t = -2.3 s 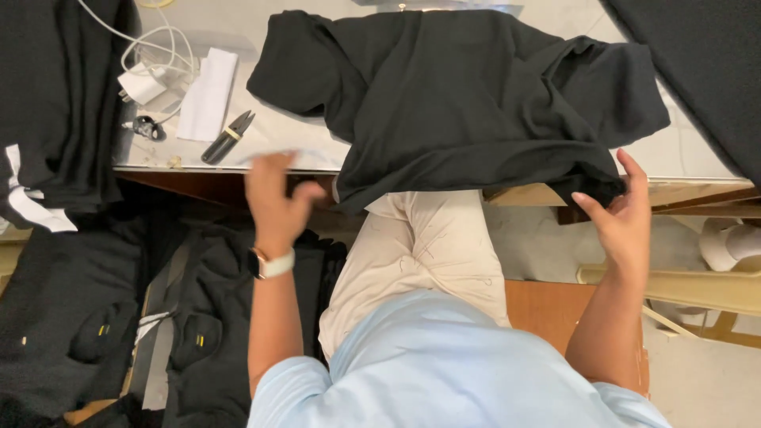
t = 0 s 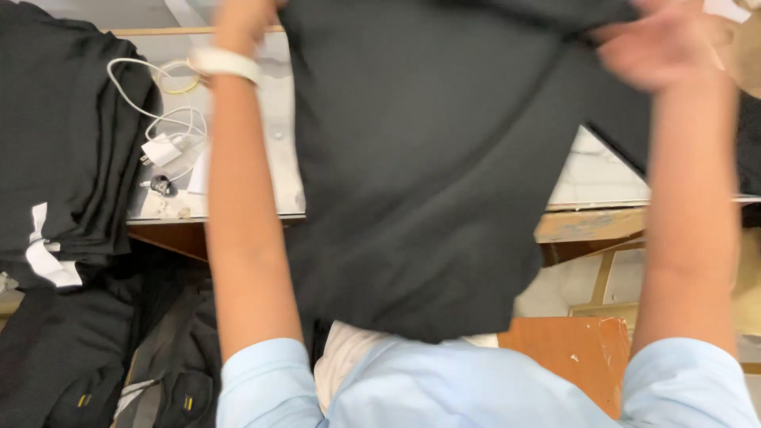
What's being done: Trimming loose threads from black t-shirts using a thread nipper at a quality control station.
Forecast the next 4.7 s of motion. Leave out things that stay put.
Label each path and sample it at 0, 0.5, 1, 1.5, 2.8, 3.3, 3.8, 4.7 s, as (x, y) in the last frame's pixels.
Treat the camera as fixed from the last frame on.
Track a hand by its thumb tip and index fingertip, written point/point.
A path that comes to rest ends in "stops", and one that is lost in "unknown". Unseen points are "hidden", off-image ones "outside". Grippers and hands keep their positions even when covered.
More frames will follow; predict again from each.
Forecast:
black t-shirt: (428, 160) (420, 173) (420, 172) (430, 176) hidden hidden (473, 20) (435, 141)
left hand: (298, 4)/(286, 25) (318, 76)/(295, 72) (286, 78)/(287, 70) (326, 77)/(308, 68) unknown
right hand: (592, 36)/(594, 30) (512, 82)/(517, 92) (524, 78)/(528, 73) (511, 91)/(526, 99) unknown

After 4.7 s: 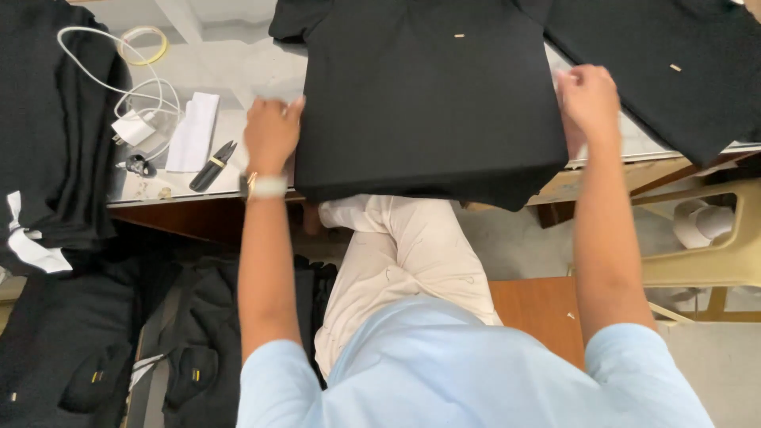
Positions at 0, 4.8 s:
black t-shirt: (430, 95) (436, 166)
left hand: (301, 104)/(289, 117) (281, 262)/(287, 254)
right hand: (558, 79)/(569, 78) (696, 198)/(691, 193)

